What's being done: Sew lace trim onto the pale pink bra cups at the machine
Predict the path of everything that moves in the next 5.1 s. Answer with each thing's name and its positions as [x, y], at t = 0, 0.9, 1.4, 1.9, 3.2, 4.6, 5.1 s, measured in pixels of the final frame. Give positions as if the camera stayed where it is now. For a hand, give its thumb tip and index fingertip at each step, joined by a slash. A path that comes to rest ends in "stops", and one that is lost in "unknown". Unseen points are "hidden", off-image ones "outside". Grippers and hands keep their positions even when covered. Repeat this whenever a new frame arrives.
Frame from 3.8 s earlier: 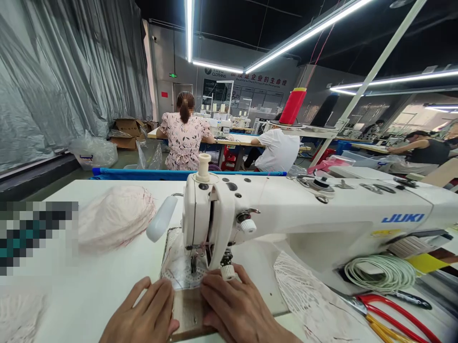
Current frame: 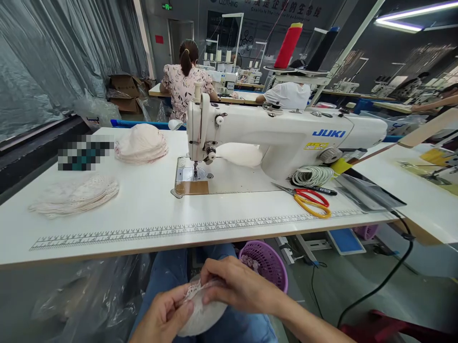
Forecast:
pale pink lace cup piece with sheer mesh lining: [200, 307] [195, 314] [197, 323] [189, 334] [183, 336] [183, 336] [186, 333]
left hand: [197, 302]/[209, 286] [191, 303]/[203, 293] unknown
right hand: [201, 301]/[203, 289] [207, 312]/[208, 301] [204, 316]/[210, 313] [215, 323]/[216, 315] outside/[196, 341] outside/[193, 335] [190, 341]/[191, 336]

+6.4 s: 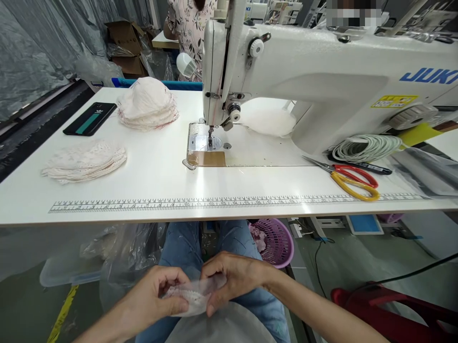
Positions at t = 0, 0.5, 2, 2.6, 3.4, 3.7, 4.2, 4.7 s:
left hand: [190, 304]/[187, 301] [190, 307]/[190, 290] [188, 293]/[179, 306] [189, 299]/[185, 303] [189, 293]/[187, 306] [196, 298]/[194, 299] [197, 290]/[194, 297] [198, 292]/[193, 297]
right hand: [212, 326]/[208, 301] [202, 314]/[207, 298] [207, 319]/[206, 299] [208, 313]/[208, 296] [197, 303]/[206, 297] [197, 302]/[207, 295] [198, 301]/[208, 294] [197, 300]/[210, 292]

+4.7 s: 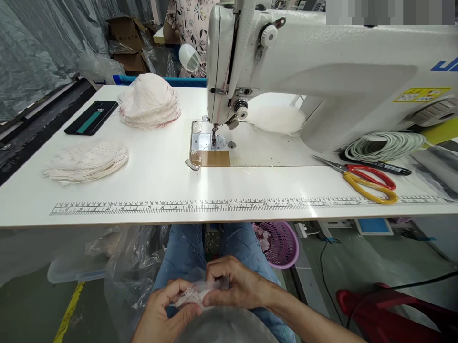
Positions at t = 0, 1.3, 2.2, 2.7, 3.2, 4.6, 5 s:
pale pink lace cup piece with sheer mesh lining: [198, 295] [204, 303] [203, 300] [201, 301] [206, 303] [204, 297] [199, 300]
left hand: [202, 298]/[197, 302] [200, 307]/[201, 313] [200, 296]/[196, 297] [198, 298]/[196, 294] [200, 298]/[197, 304] [201, 300]/[197, 307] [201, 299]/[196, 295]
right hand: [201, 309]/[215, 298] [211, 321]/[222, 311] [209, 325]/[211, 291] [208, 334]/[215, 301] [207, 303]/[214, 293] [209, 310]/[215, 298] [205, 316]/[205, 297]

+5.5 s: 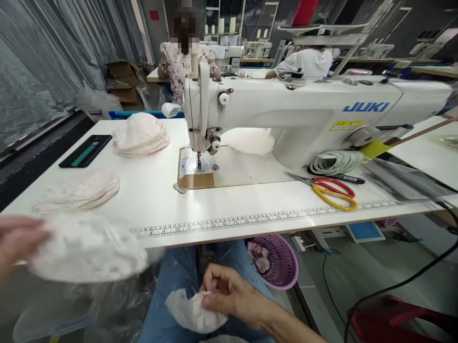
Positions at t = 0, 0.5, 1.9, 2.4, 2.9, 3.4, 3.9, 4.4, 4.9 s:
pale pink lace cup piece with sheer mesh lining: [196, 310] [210, 312] [216, 333] [212, 331] [211, 329] [214, 338] outside [211, 339] outside
right hand: [205, 305]/[212, 292] [217, 293]/[219, 296] [244, 288]/[241, 300] [227, 308]/[229, 313] [235, 313]/[238, 324] [223, 305]/[224, 312] [226, 312]/[230, 317] [227, 313]/[223, 318] [220, 308]/[222, 319]

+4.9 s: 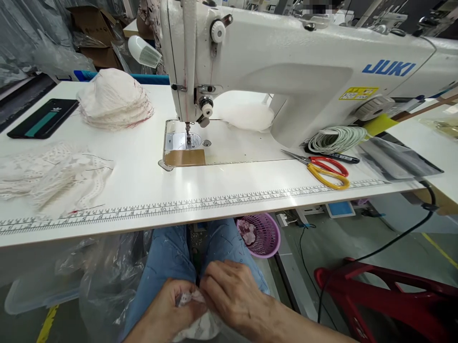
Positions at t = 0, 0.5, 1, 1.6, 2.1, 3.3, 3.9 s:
pale pink lace cup piece with sheer mesh lining: [197, 318] [200, 320] [197, 309] [201, 283] [198, 289] [202, 287] [198, 285]
left hand: [210, 298]/[199, 315] [211, 308]/[206, 317] [208, 297]/[205, 313] [201, 280]/[200, 290] [196, 282]/[197, 288] [198, 285]/[197, 294] [200, 289]/[196, 293]
right hand: [208, 283]/[209, 292] [210, 287]/[205, 292] [260, 248]/[252, 250] [205, 298]/[217, 292] [204, 288]/[209, 286] [204, 288]/[210, 287] [201, 284]/[209, 284]

